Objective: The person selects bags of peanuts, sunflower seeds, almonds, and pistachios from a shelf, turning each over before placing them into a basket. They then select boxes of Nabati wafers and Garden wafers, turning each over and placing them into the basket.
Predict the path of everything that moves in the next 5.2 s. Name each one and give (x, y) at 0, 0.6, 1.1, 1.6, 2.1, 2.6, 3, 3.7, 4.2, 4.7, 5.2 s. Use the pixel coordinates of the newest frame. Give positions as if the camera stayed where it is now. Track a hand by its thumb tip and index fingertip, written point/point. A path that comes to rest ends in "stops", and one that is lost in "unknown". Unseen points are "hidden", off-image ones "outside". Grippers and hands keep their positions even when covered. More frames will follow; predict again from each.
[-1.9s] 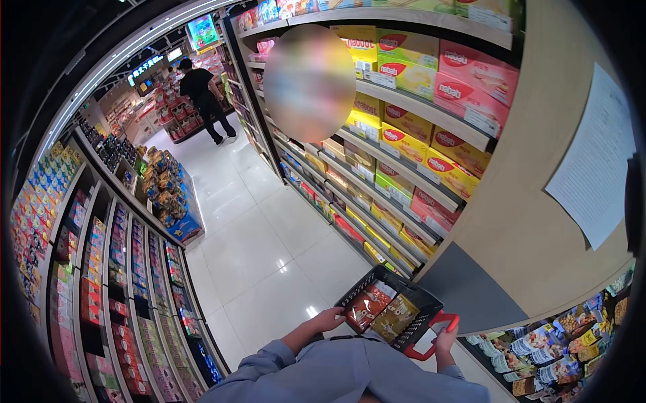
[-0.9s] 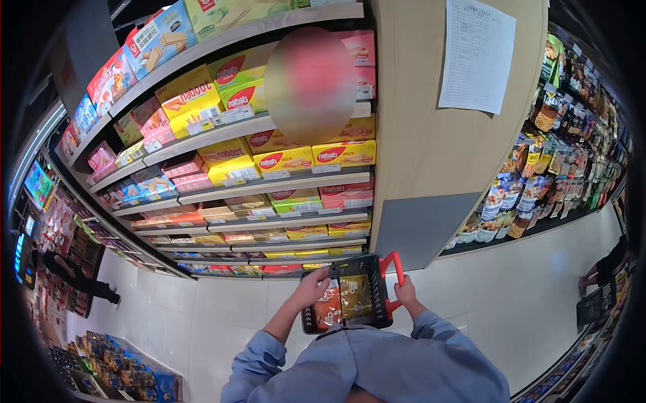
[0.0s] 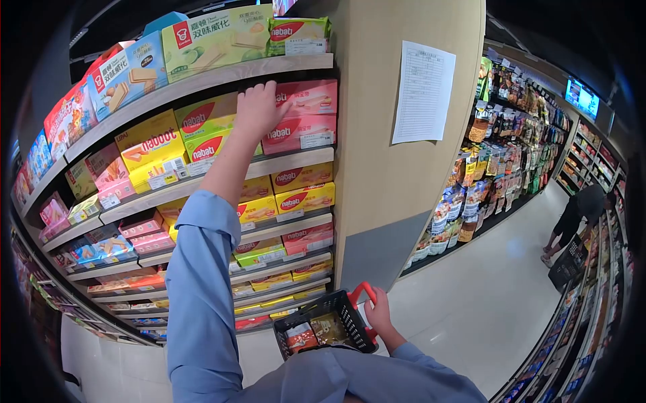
yellow Nabati wafer box: (303, 176) (303, 176) (303, 176) (303, 176) (303, 176) (295, 179) (295, 178) (301, 191) (308, 204) (319, 310) (316, 308)
left hand: (285, 105)/(271, 90) (282, 106)/(286, 87) (271, 95)/(279, 82) (277, 94)/(285, 79) (291, 199)/(291, 180) (288, 189)/(281, 183) (287, 186)/(279, 189) (290, 206)/(292, 188) (294, 223)/(295, 206) (288, 313)/(290, 305) (279, 307)/(290, 304)
right hand: (368, 301)/(375, 288) (368, 309)/(368, 301) (371, 314)/(369, 311) (353, 309)/(351, 305) (316, 189)/(313, 174) (319, 181)/(319, 177) (319, 179)/(318, 177) (324, 189)/(321, 183) (334, 207)/(332, 194) (345, 280)/(345, 277) (346, 286)/(343, 281)

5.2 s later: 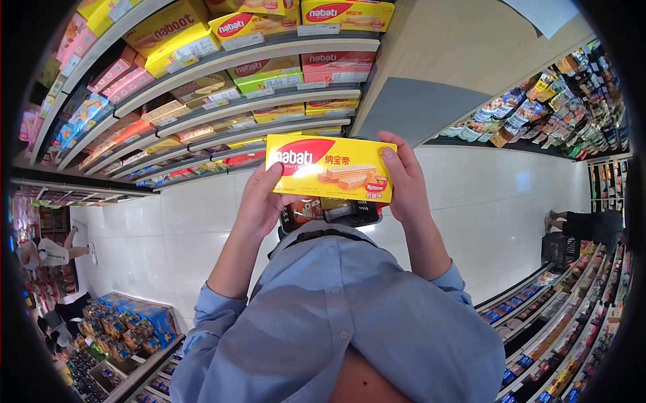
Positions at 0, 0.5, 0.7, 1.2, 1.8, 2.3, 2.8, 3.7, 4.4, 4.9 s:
yellow Nabati wafer box: (330, 168) (342, 148) (342, 153) (344, 163) (351, 179) (396, 184) (403, 196) (263, 241) (222, 246) (229, 242)
left hand: (275, 161)/(294, 155) (351, 187)/(344, 155) (341, 187)/(343, 152) (281, 162)/(291, 150) (295, 168)/(301, 165) (340, 175)/(341, 161) (358, 195)/(353, 174) (229, 243)/(229, 215) (201, 245)/(200, 220) (202, 240)/(206, 215)
right hand: (385, 150)/(380, 138) (345, 181)/(343, 144) (384, 152)/(375, 139) (398, 154)/(385, 145) (396, 161)/(384, 161) (442, 167)/(420, 162) (446, 179)/(424, 174) (328, 219)/(317, 218) (280, 228)/(274, 219) (289, 229)/(281, 220)

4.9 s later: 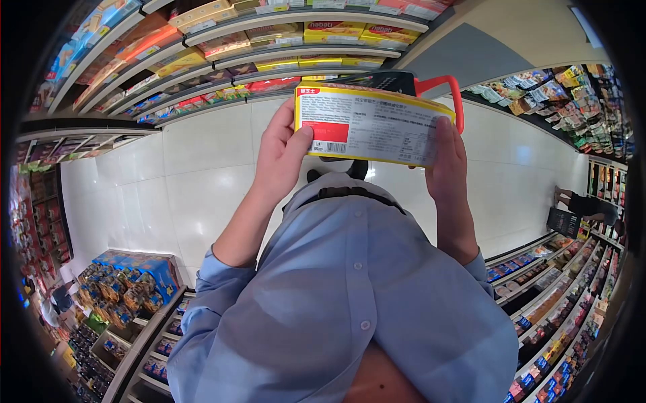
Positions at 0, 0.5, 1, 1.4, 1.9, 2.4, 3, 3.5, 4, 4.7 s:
yellow Nabati wafer box: (371, 125) (395, 118) (438, 94) (454, 90) (448, 86) (402, 109) (377, 121) (388, 112) (386, 119) (386, 119)
left hand: (310, 126)/(313, 97) (357, 109)/(353, 79) (425, 72)/(419, 56) (464, 82)/(451, 59) (466, 106)/(482, 82) (440, 135)/(444, 112) (390, 150)/(385, 134) (413, 143)/(414, 126) (452, 4)/outside (429, 6)/outside
right hand: (447, 119)/(419, 113) (466, 114)/(441, 107) (498, 93)/(477, 86) (509, 88)/(487, 81) (487, 80)/(460, 79) (418, 109)/(408, 109) (384, 125)/(386, 121) (390, 127)/(388, 127) (476, 7)/outside outside

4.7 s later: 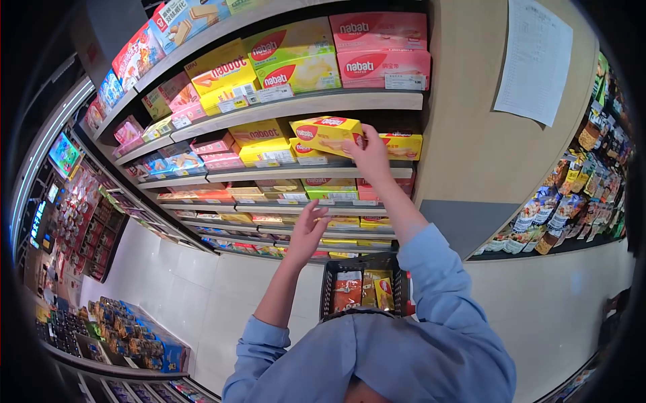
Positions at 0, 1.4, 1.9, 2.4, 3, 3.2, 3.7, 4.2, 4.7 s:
yellow Nabati wafer box: (327, 135) (308, 232) (316, 232) (318, 238) (324, 240) (330, 243) (356, 246) (361, 248) (345, 242)
left hand: (326, 219)/(316, 199) (285, 242)/(286, 223) (326, 284)/(331, 253) (292, 232)/(292, 208) (289, 226)/(298, 215) (299, 230)/(304, 218) (308, 230)/(322, 221) (328, 249)/(330, 231) (313, 249)/(312, 227)
right hand: (347, 142)/(355, 129) (332, 241)/(353, 218) (334, 257)/(344, 238) (368, 258)/(361, 243) (372, 255)/(368, 238) (374, 258)/(373, 241) (399, 260)/(392, 242) (403, 252)/(403, 237) (379, 258)/(393, 233)

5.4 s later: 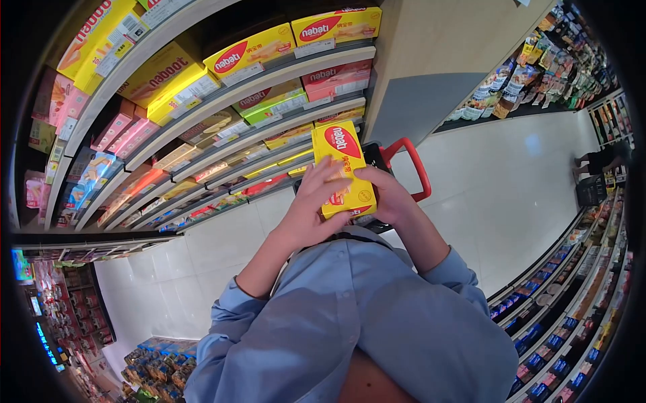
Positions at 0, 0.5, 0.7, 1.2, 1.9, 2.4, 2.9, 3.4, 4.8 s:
yellow Nabati wafer box: (343, 169) (348, 190) (356, 195) (363, 193) stops
yellow Lipai Naboot cheese wafer box: (161, 71) (161, 71) (161, 71) (161, 71) (161, 71) (161, 71) (159, 78) (159, 85) (290, 170)
left hand: (345, 210)/(347, 176) (345, 195)/(342, 189) (355, 206)/(350, 201) (362, 218)/(360, 215) (324, 195)/(324, 190) (252, 78)/(243, 53) (173, 71)/(161, 67) (158, 85)/(142, 78) (278, 204)/(262, 134)
right hand: (359, 171)/(340, 167) (357, 198)/(353, 197) (364, 202)/(363, 200) (372, 203)/(378, 199) (355, 175)/(351, 174) (361, 165)/(352, 164) (368, 158)/(358, 157) (344, 160)/(334, 159) (319, 193)/(306, 127)

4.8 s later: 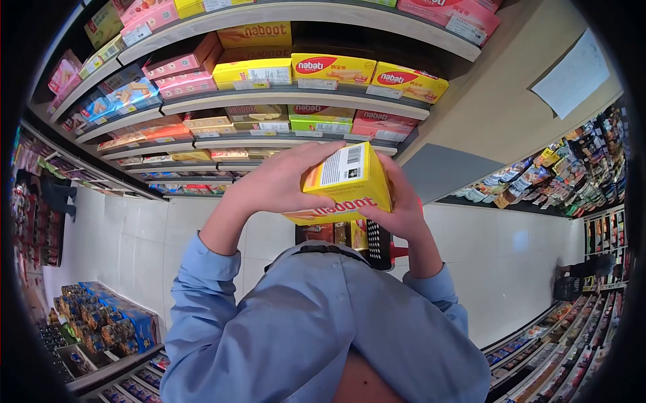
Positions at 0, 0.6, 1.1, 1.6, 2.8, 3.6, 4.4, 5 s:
yellow Lipai Naboot cheese wafer box: (338, 184) (365, 175) (375, 175) (387, 173) (376, 179) (370, 187) (368, 190) (364, 188)
left hand: (331, 208)/(343, 145) (323, 189)/(323, 163) (339, 182)/(338, 162) (384, 216)/(388, 179) (319, 177)/(321, 143) (346, 216)/(337, 178) (337, 214)/(330, 177) (336, 215)/(323, 167)
right hand: (363, 212)/(374, 156) (412, 189)/(416, 169) (422, 193)/(422, 174) (395, 202)/(393, 177) (442, 205)/(409, 177) (439, 182)/(407, 171) (432, 185)/(420, 174) (430, 192)/(421, 176)

